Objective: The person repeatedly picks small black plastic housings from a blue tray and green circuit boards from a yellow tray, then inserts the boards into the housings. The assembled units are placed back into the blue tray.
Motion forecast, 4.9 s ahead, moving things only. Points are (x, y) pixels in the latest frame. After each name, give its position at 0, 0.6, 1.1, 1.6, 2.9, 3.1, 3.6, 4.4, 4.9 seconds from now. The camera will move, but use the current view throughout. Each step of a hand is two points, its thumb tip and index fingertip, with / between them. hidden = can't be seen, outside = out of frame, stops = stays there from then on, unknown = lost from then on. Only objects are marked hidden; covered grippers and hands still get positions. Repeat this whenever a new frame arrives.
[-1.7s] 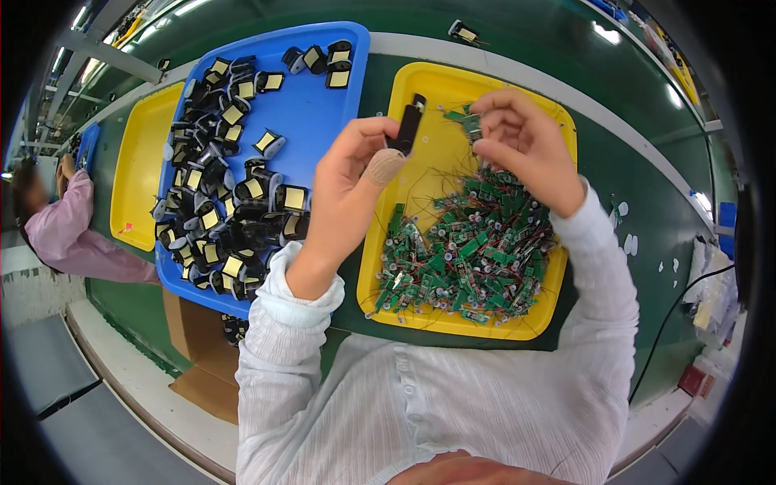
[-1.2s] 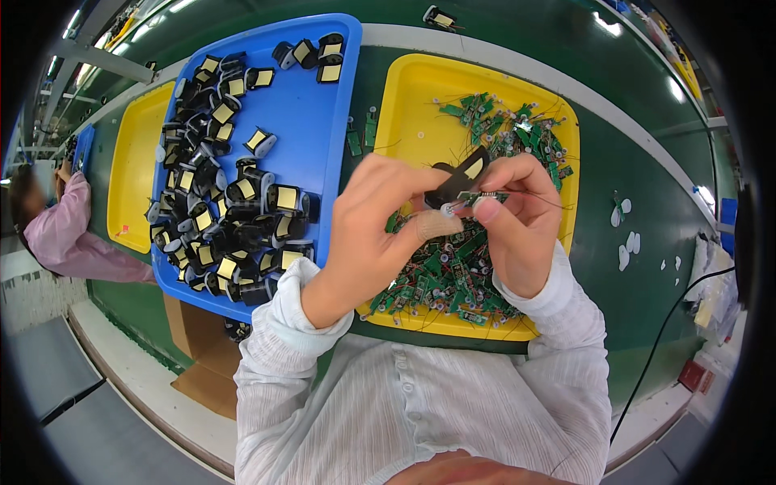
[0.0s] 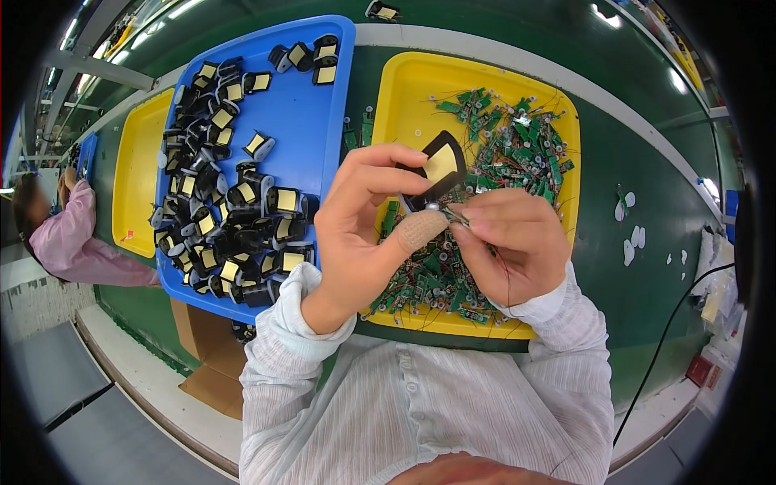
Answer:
black plastic housing with yellow label: (438, 171) (454, 177) (449, 176) (452, 174) (446, 166) (450, 169) (451, 172) (455, 213) (461, 215)
left hand: (443, 232)/(423, 186) (443, 235)/(430, 196) (428, 226)/(420, 194) (431, 226)/(419, 192) (438, 224)/(416, 183) (429, 219)/(418, 188) (417, 210)/(411, 181) (408, 202)/(421, 171) (422, 211)/(427, 178)
right hand: (449, 230)/(473, 224) (458, 231)/(483, 212) (457, 241)/(474, 225) (456, 236)/(475, 214) (457, 216)/(453, 201) (448, 224)/(442, 214) (455, 221)/(452, 192) (468, 219)/(468, 200) (466, 211)/(461, 193)

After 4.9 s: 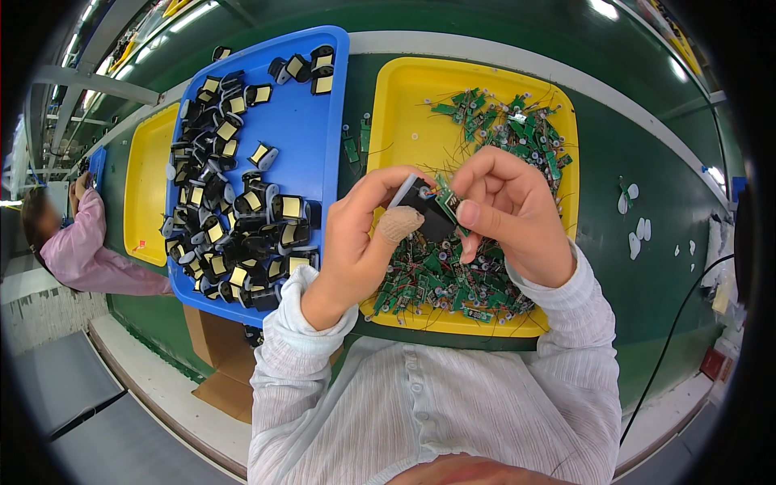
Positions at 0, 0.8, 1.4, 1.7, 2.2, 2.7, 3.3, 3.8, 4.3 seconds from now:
black plastic housing with yellow label: (426, 209) (428, 205) (413, 204) (426, 206) (499, 244) (490, 20) (506, 14) stops
green circuit board with wires: (447, 202) (433, 208) (432, 210) (419, 210) (406, 210) hidden hidden hidden hidden
left hand: (415, 212)/(420, 180) (421, 217)/(422, 169) (417, 220)/(418, 145) (418, 229)/(417, 160) (377, 225)/(372, 164) (245, 247)/(219, 233) (278, 195)/(273, 188) (298, 170)/(298, 150) (291, 175)/(284, 160)
right hand: (456, 209)/(452, 192) (444, 220)/(449, 225) (439, 228)/(452, 223) (431, 228)/(439, 219) (427, 216)/(429, 203) (479, 34)/(477, 29) (439, 242)/(429, 208) (493, 240)/(489, 214) (515, 210)/(513, 190)

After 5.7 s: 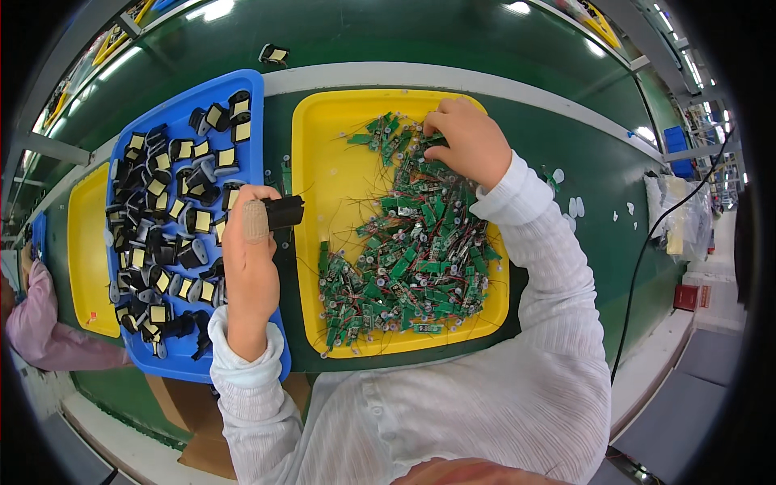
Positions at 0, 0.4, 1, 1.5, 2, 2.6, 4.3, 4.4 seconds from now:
black plastic housing with yellow label: (281, 213) (295, 176) (329, 200) (342, 202) (345, 199) (349, 201) (333, 239) (334, 239)
green circuit board with wires: hidden (435, 125) (365, 230) (363, 232) (372, 232) (363, 234) (371, 231) (372, 231)
left hand: (253, 201)/(279, 203) (291, 202)/(295, 180) (355, 253)/(334, 216) (356, 247)/(339, 216) (365, 251)/(342, 217) (348, 247)/(340, 214) (321, 236)/(334, 204) (321, 235)/(335, 204)
right hand: (436, 146)/(435, 136) (431, 133)/(433, 125) (365, 239)/(373, 230) (363, 241)/(371, 232) (370, 237)/(381, 230) (362, 243)/(372, 231) (379, 235)/(369, 215) (380, 234)/(368, 215)

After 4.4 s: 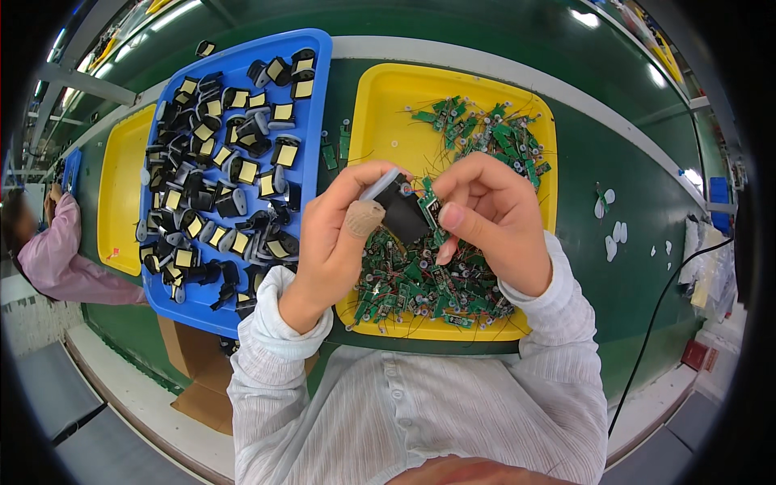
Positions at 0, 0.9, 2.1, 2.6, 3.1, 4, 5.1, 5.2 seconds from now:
black plastic housing with yellow label: (399, 207) (415, 213) (472, 80) (473, 27) (349, 14) stops
green circuit board with wires: (432, 209) (412, 220) hidden hidden hidden hidden hidden hidden
black plastic housing with yellow label: hidden hidden hidden hidden (280, 163) (317, 146) (404, 170) (402, 173)
left hand: (380, 203)/(396, 174) (382, 217)/(397, 185) (286, 167)/(288, 141) (271, 203)/(257, 182) (284, 170)/(281, 147) (316, 166)/(302, 137) (399, 212)/(396, 173) (397, 220)/(391, 177)
right hand: (440, 213)/(431, 192) (418, 228)/(417, 233) (449, 100)/(452, 92) (467, 38)/(467, 30) (422, 210)/(425, 197) (492, 98)/(506, 91) (443, 200)/(421, 185) (451, 213)/(431, 186)

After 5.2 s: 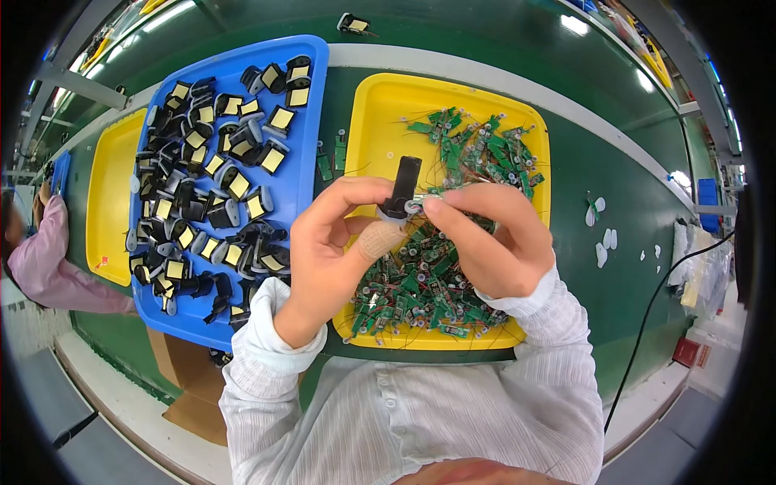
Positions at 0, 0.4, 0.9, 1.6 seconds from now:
green circuit board with wires: (429, 198) (434, 200) (434, 200) (402, 233)
left hand: (399, 235)/(392, 192) (403, 242)/(397, 198) (398, 234)/(393, 199) (386, 219)/(389, 195)
right hand: (452, 228)/(435, 203) (447, 236)/(435, 227) (443, 243)/(427, 229) (411, 245)/(403, 229)

